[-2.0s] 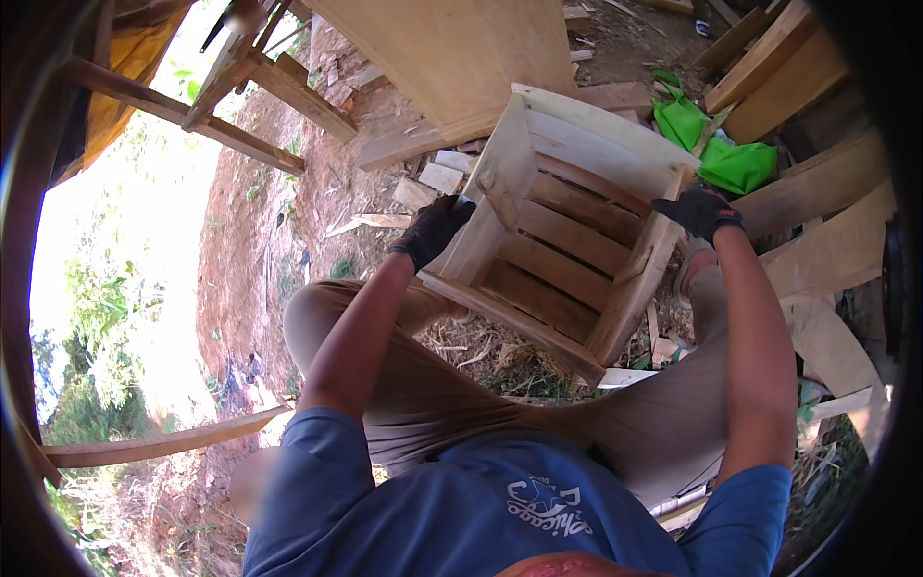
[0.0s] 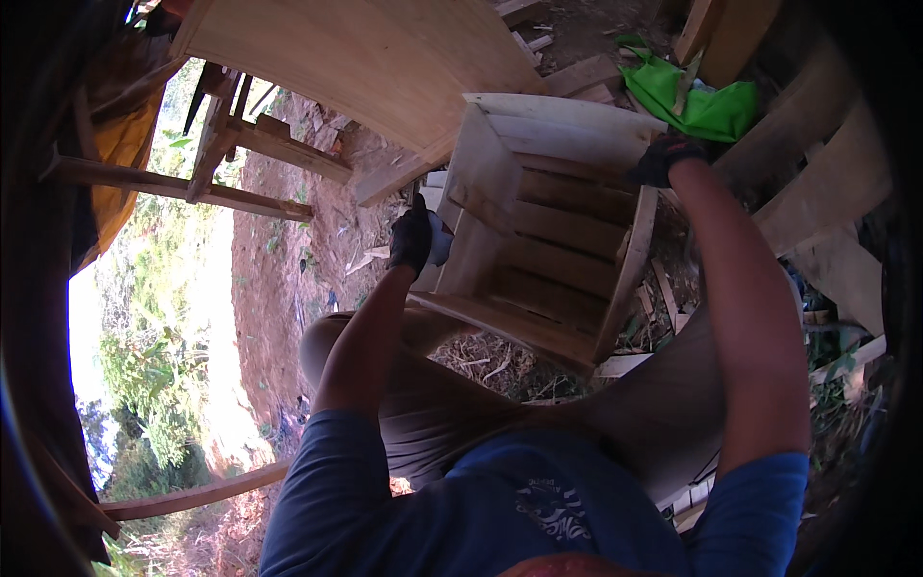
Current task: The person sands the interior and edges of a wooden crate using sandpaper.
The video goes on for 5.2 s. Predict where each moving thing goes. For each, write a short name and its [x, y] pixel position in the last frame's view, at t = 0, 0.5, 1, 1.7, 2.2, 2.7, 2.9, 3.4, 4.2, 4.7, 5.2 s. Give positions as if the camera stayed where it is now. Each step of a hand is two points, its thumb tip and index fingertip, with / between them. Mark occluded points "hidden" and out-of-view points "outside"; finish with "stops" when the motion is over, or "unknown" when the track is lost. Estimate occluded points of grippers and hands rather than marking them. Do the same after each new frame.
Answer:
gray-blue sandpaper: [438, 239] [459, 219] [459, 180] [441, 250] [477, 127] [464, 189] [454, 213] [476, 145] [452, 204] [435, 261] [468, 150]
left hand: [424, 210]/[423, 201] [441, 179]/[435, 186] [443, 146]/[440, 153] [431, 201]/[425, 213] [459, 96]/[451, 105] [441, 154]/[435, 167] [429, 171]/[429, 187] [453, 112]/[448, 119] [429, 155]/[428, 176] [414, 210]/[410, 225] [448, 118]/[443, 123]
right hand: [630, 170]/[656, 146] [633, 172]/[657, 161] [633, 163]/[653, 159] [633, 157]/[649, 157] [637, 158]/[647, 156] [632, 158]/[653, 158] [631, 160]/[647, 155] [639, 157]/[645, 156] [638, 156]/[645, 156] [636, 155]/[641, 155] [645, 160]/[646, 165]

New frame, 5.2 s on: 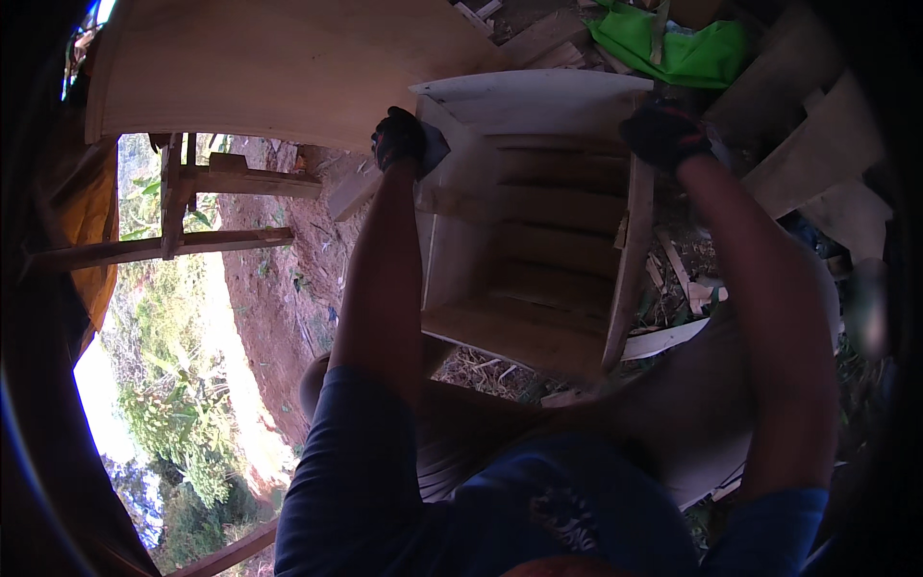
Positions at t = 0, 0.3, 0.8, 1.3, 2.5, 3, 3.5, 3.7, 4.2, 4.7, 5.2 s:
gray-blue sandpaper: [433, 147] [419, 117] [414, 212] [424, 278] [436, 188] [427, 233] [431, 141] [424, 117] [443, 155] [432, 234] [437, 191]
left hand: [403, 117]/[398, 123] [399, 99]/[395, 103] [407, 193]/[404, 193] [395, 250]/[385, 249] [398, 158]/[397, 166] [392, 198]/[391, 202] [397, 102]/[395, 113] [395, 93]/[390, 101] [400, 117]/[399, 134] [386, 201]/[398, 212] [398, 158]/[396, 164]
right hand: [636, 129]/[637, 133] [632, 125]/[631, 129] [632, 120]/[634, 121] [626, 125]/[640, 117] [623, 116]/[633, 116] [623, 121]/[638, 100] [625, 126]/[644, 107] [621, 123]/[645, 114] [634, 121]/[643, 114] [628, 123]/[645, 111] [625, 119]/[642, 110]

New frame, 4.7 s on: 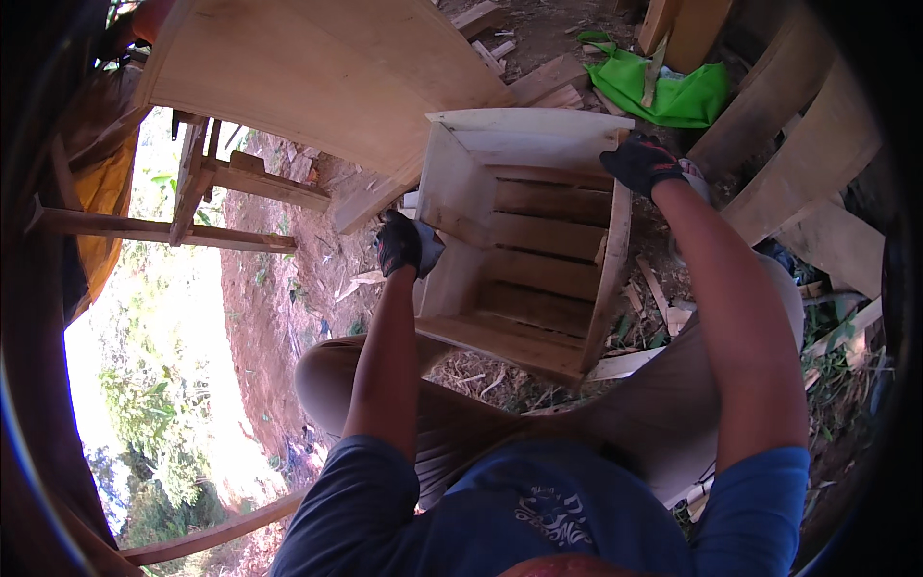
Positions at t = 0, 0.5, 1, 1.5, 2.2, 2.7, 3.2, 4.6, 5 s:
gray-blue sandpaper: [430, 247] [438, 209] [440, 151] [433, 154] [444, 172] [423, 170] [438, 182] [426, 255] [413, 297]
left hand: [392, 212]/[401, 225] [407, 175]/[404, 182] [408, 123]/[406, 131] [420, 129]/[411, 125] [441, 164]/[421, 144] [428, 183]/[408, 161] [437, 163]/[417, 164] [413, 230]/[404, 243] [407, 273]/[398, 276]

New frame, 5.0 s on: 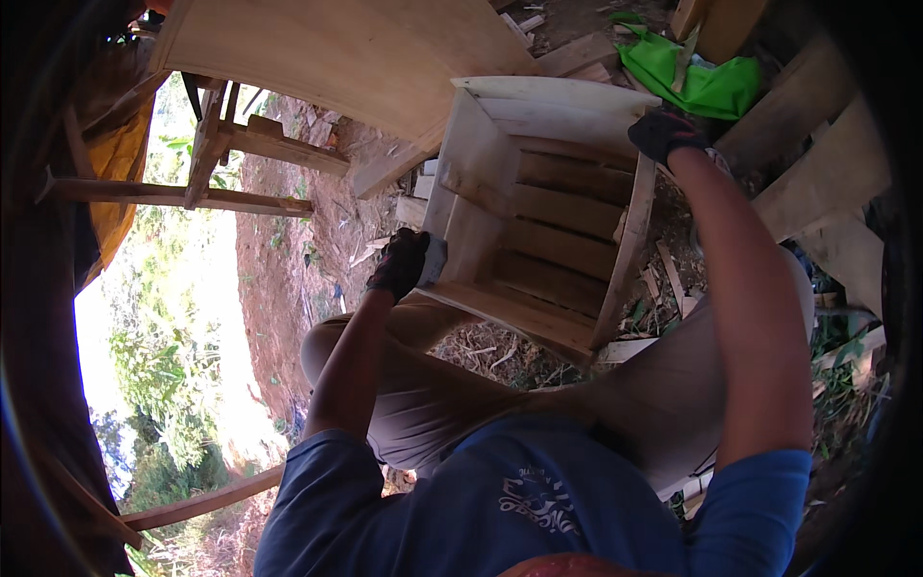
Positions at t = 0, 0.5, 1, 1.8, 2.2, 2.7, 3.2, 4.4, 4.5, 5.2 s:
gray-blue sandpaper: [434, 260] [451, 207] [482, 122] [451, 212] [437, 257] [451, 205] [448, 198] [482, 103] [483, 103] [444, 230]
left hand: [430, 235]/[420, 238] [440, 180]/[432, 190] [469, 103]/[452, 109] [445, 191]/[433, 198] [427, 246]/[415, 248] [441, 186]/[429, 194] [435, 178]/[426, 184] [472, 83]/[453, 91] [472, 84]/[453, 92] [435, 211]/[434, 218]

